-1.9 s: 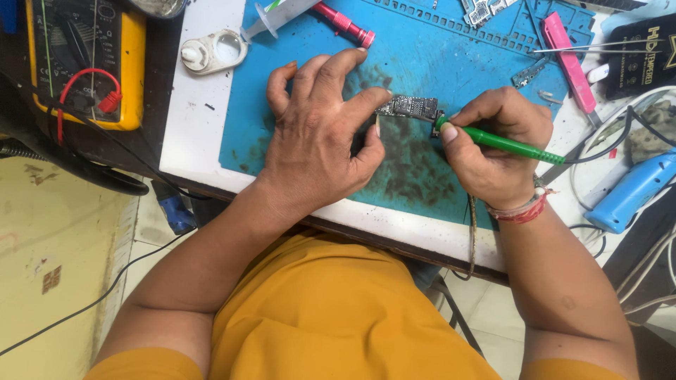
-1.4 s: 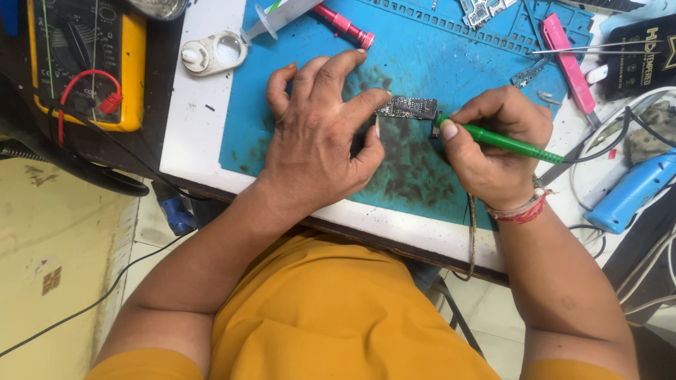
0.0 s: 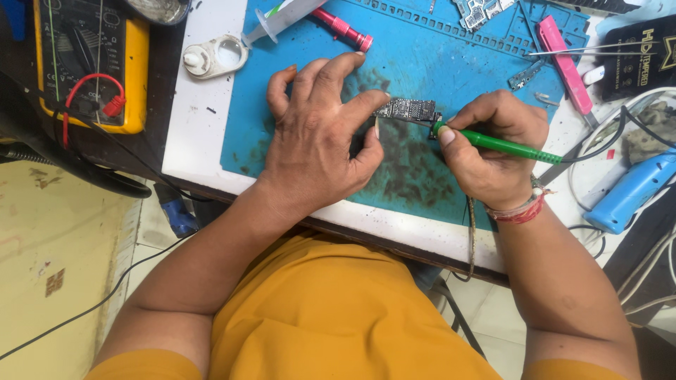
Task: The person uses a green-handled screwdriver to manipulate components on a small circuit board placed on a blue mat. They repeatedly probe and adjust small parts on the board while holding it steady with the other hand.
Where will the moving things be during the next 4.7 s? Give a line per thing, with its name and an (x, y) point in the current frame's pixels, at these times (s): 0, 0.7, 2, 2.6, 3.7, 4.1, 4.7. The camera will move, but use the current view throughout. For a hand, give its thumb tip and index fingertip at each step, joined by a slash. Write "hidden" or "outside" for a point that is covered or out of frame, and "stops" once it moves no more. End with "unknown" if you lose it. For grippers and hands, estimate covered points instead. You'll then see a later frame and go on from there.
green-handled soldering tool: (482, 140) (538, 106) (468, 191) (457, 192) (452, 190) (458, 185) (458, 185)
small circuit board: (410, 110) (404, 100) (390, 114) stops
left hand: (372, 135)/(382, 101) (377, 135)/(370, 105) (391, 159)/(381, 119) stops
right hand: (448, 127)/(463, 132) (513, 89)/(528, 82) (451, 177)/(465, 172) (437, 176)/(451, 174) (438, 174)/(451, 173) (443, 170)/(455, 169) (444, 170)/(457, 170)

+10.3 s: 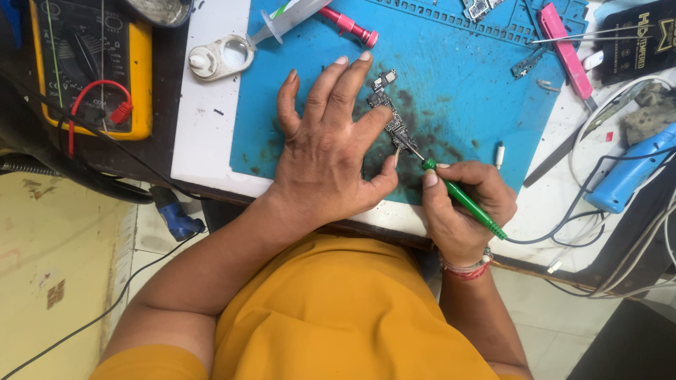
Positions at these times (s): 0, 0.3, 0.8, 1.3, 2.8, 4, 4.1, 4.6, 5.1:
green-handled soldering tool: (450, 186) (451, 186) (451, 186) (450, 186) (453, 183) (456, 182) (456, 182) (456, 179) (464, 174)
left hand: (391, 159)/(382, 122) (391, 160)/(382, 121) (391, 160)/(381, 122) (392, 160)/(382, 121) (392, 159)/(382, 122) (392, 158)/(381, 121) (392, 158)/(382, 122) (392, 157)/(382, 119) (442, 312)/(463, 294)
right hand: (434, 171)/(445, 170) (435, 171)/(446, 170) (435, 170)/(447, 170) (435, 171)/(447, 171) (438, 169)/(450, 169) (442, 167)/(453, 168) (442, 167)/(453, 168) (444, 166)/(454, 166) (450, 159)/(462, 159)

